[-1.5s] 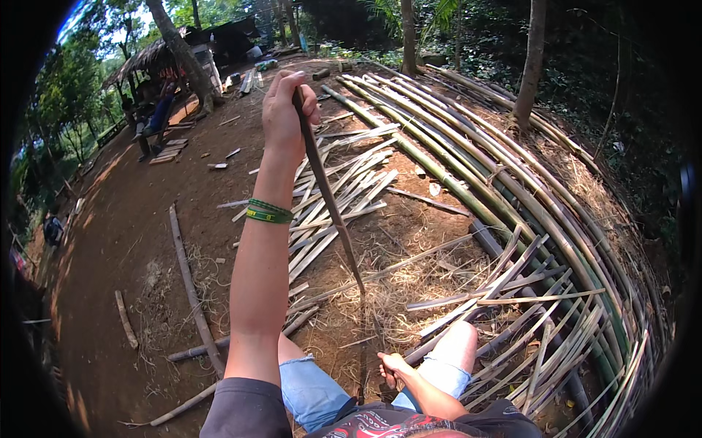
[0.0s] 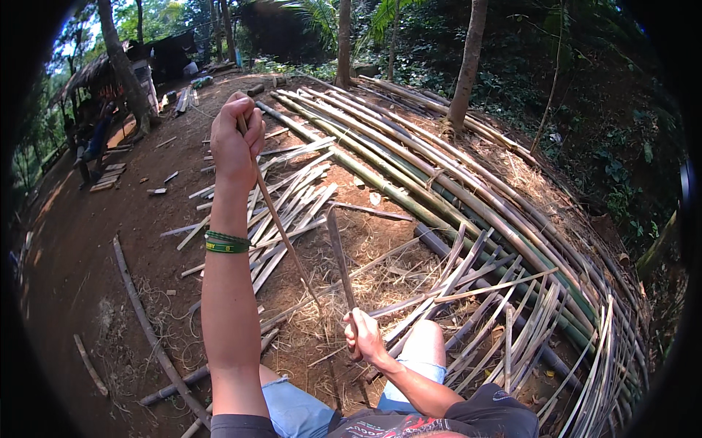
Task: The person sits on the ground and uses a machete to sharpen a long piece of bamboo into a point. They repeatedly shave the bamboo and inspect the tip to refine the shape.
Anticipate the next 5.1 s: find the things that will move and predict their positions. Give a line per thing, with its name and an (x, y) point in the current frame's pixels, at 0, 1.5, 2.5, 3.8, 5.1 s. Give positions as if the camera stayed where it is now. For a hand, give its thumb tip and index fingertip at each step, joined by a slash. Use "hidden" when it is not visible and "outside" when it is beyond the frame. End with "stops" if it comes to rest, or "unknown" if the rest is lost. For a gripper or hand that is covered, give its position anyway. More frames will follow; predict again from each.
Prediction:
machete with dark handle: (344, 279) (317, 306) (308, 308) (299, 263) (274, 276)
long bamboo slat with dark back: (276, 219) (277, 232) (259, 234) (291, 232) (294, 253)
left hand: (241, 99)/(248, 112) (220, 99)/(224, 126) (184, 121)/(195, 142) (216, 129)/(230, 159) (207, 162)/(218, 200)
right hand: (356, 311)/(347, 322) (329, 325)/(327, 340) (321, 333)/(319, 344) (313, 303)/(307, 320) (313, 327)/(309, 341)

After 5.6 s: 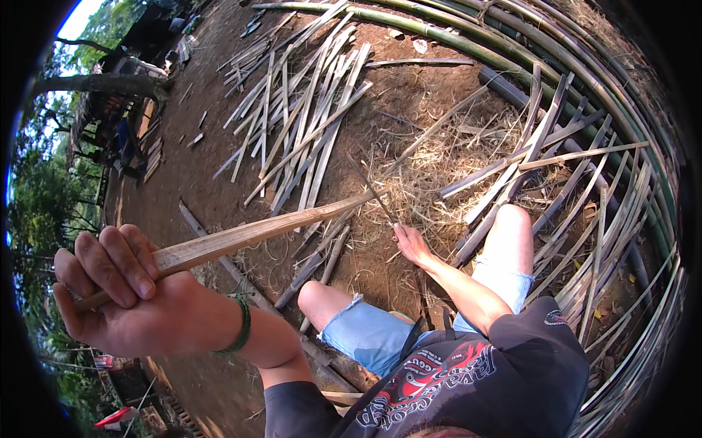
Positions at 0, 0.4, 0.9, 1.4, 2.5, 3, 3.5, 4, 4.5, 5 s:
machete with dark handle: (377, 198) (386, 198) (393, 210) (380, 125) (608, 46) (486, 33) (421, 200) (403, 211) (401, 205) (281, 233)
long bamboo slat with dark back: (252, 232) (252, 232) (251, 210) (344, 182) (448, 122) (311, 152) (200, 245) (164, 241) (190, 230) (207, 279)
left hand: (57, 291)/(94, 299) (63, 288)/(95, 304) (56, 236)/(80, 250) unknown
right hand: (391, 226)/(395, 239) (399, 220)/(402, 232) (409, 234)/(411, 242) (362, 171)/(369, 155) (588, 42)/(557, 36) (486, 48)/(466, 65) (427, 209)/(426, 228) (424, 226)/(432, 241) (445, 237)/(444, 257) (353, 270)/(359, 288)

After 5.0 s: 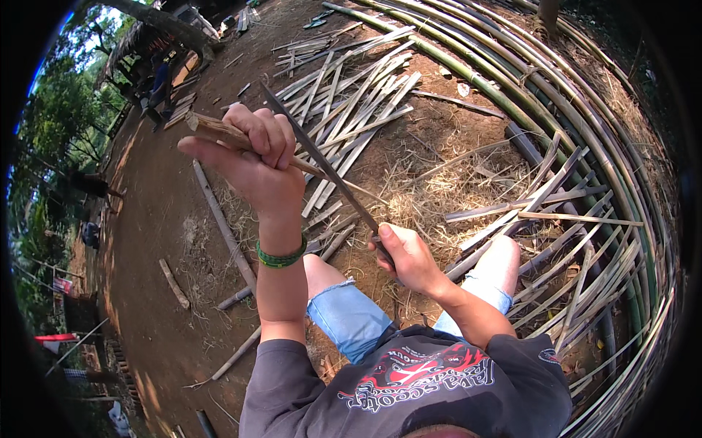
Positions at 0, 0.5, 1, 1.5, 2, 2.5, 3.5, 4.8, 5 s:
machete with dark handle: (335, 181) (318, 195) (384, 205) (373, 202) (337, 211) (399, 216) (377, 246) (374, 228) (358, 241)
long bamboo slat with dark back: (302, 165) (315, 180) (313, 180) (327, 211) (311, 206) (320, 196) (286, 226) (319, 238) (308, 238)
left hand: (167, 152)/(249, 148) (162, 224)/(241, 194) (153, 219)/(227, 197) (182, 304)/(245, 265) (162, 281)/(224, 249) (143, 255)/(213, 231) (110, 262)/(169, 249) (184, 332)/(232, 308) (178, 321)/(233, 301)
right hand: (387, 227)/(378, 251) (368, 242)/(367, 258) (392, 233)/(394, 250) (387, 236)/(387, 252) (374, 240)/(379, 251) (402, 233)/(403, 245) (396, 268)/(398, 280) (391, 263)/(394, 281) (387, 272)/(389, 288)

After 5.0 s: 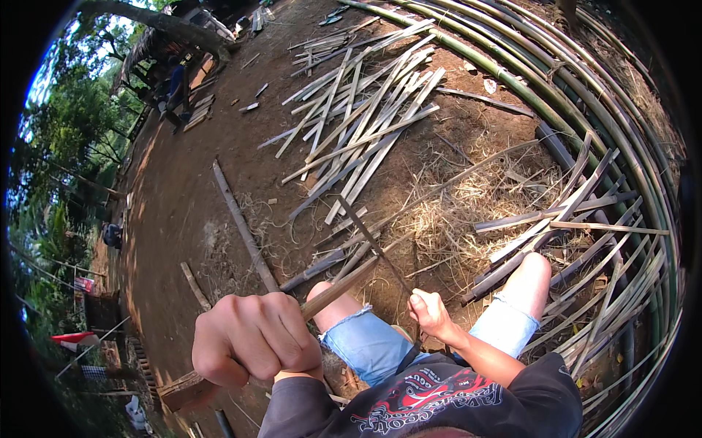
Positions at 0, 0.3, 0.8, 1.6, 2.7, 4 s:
machete with dark handle: (383, 257) (428, 260) (418, 233) (358, 194) (370, 222) (430, 239)
long bamboo slat with dark back: (324, 298) (301, 278) (299, 199) (332, 174) (322, 229) (313, 172)
left hand: (181, 399)/(239, 369) (145, 338)/(214, 309) (149, 123)/(192, 128) (160, 109)/(249, 96) (124, 235)/(198, 212) (160, 85)/(205, 79)
right hand: (414, 293)/(415, 307) (435, 282)/(437, 292) (433, 259)/(426, 269) (413, 270)/(408, 283) (409, 277)/(411, 284) (443, 258)/(440, 277)

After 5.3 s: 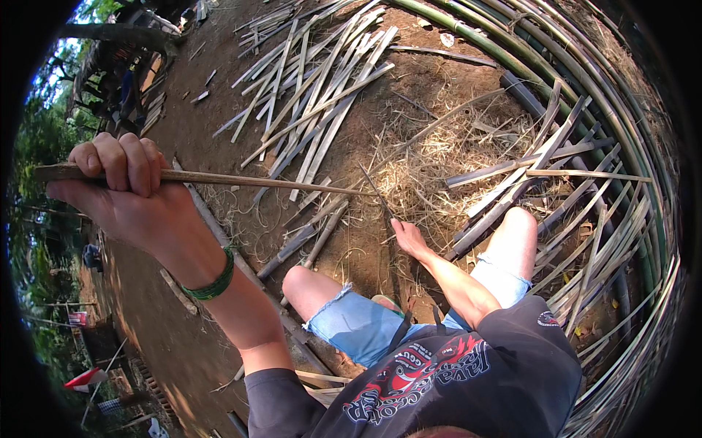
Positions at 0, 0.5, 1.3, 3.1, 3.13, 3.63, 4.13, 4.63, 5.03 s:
machete with dark handle: (380, 199) (375, 206) (404, 205) (330, 196) (330, 197) (388, 209) (378, 218) (402, 216) (402, 215)
long bamboo slat with dark back: (230, 180) (229, 180) (242, 137) (303, 194) (302, 193) (279, 203) (255, 233) (208, 231) (182, 182)
left hand: (52, 202)/(97, 173) (54, 187)/(101, 158) (75, 111)/(112, 63) (70, 368)/(79, 292) (68, 364)/(79, 289) (58, 318)/(78, 260) (69, 324)/(81, 269) (57, 268)/(69, 248) (104, 306)/(107, 291)
right hand: (391, 219)/(395, 231) (398, 230)/(401, 239) (418, 221)/(418, 241) (379, 250)/(382, 257) (376, 254)/(379, 259) (402, 237)/(404, 247) (400, 245)/(403, 252) (414, 234)/(423, 241) (415, 232)/(426, 239)

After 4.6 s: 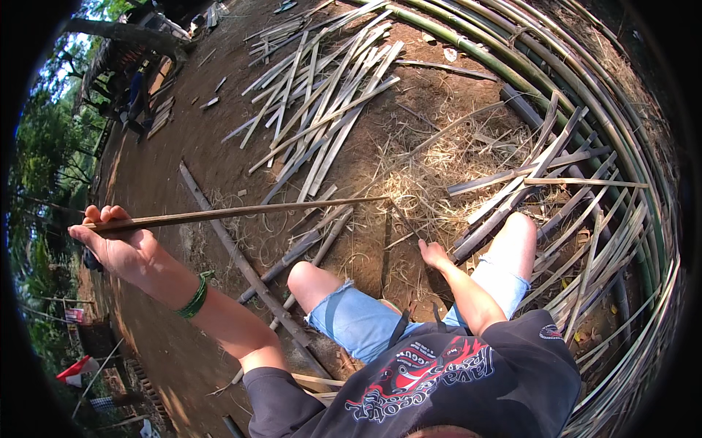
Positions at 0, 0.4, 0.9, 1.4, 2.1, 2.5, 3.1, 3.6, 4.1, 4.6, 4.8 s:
machete with dark handle: (408, 223) (409, 222) (399, 222) (417, 218) (630, 266) (629, 329) (625, 321) (626, 286) (615, 250) (613, 204) (584, 160)
long bamboo slat with dark back: (236, 211) (207, 172) (289, 104) hidden hidden hidden hidden hidden hidden hidden hidden
wide grey bamboo slat: (562, 219) (562, 219) (562, 219) (562, 219) (562, 219) (569, 219) (572, 214) (578, 217) (570, 173) (529, 107) (458, 91)
thin pale bamboo strip: (587, 182) (587, 182) (587, 182) (587, 182) (587, 182) (587, 182) (587, 182) (587, 182) (601, 154) (584, 165) (584, 165)
left hand: (74, 236)/(89, 219) (112, 288)/(117, 273) (249, 163)/(255, 165) (360, 185)/(360, 190) (481, 276)/(480, 264) (497, 274)/(493, 262) (505, 263)/(498, 262) (503, 254)/(496, 261) (480, 194)/(475, 183) (417, 192)/(401, 180) (379, 212)/(364, 205)
right hand: (420, 240)/(428, 248) (421, 239)/(431, 247) (407, 234)/(420, 243) (425, 230)/(429, 252) (612, 297)/(599, 303) (600, 363)/(588, 359) (595, 356)/(583, 353) (604, 313)/(592, 315) (599, 270)/(587, 279) (595, 232)/(583, 246) (573, 192)/(565, 211)

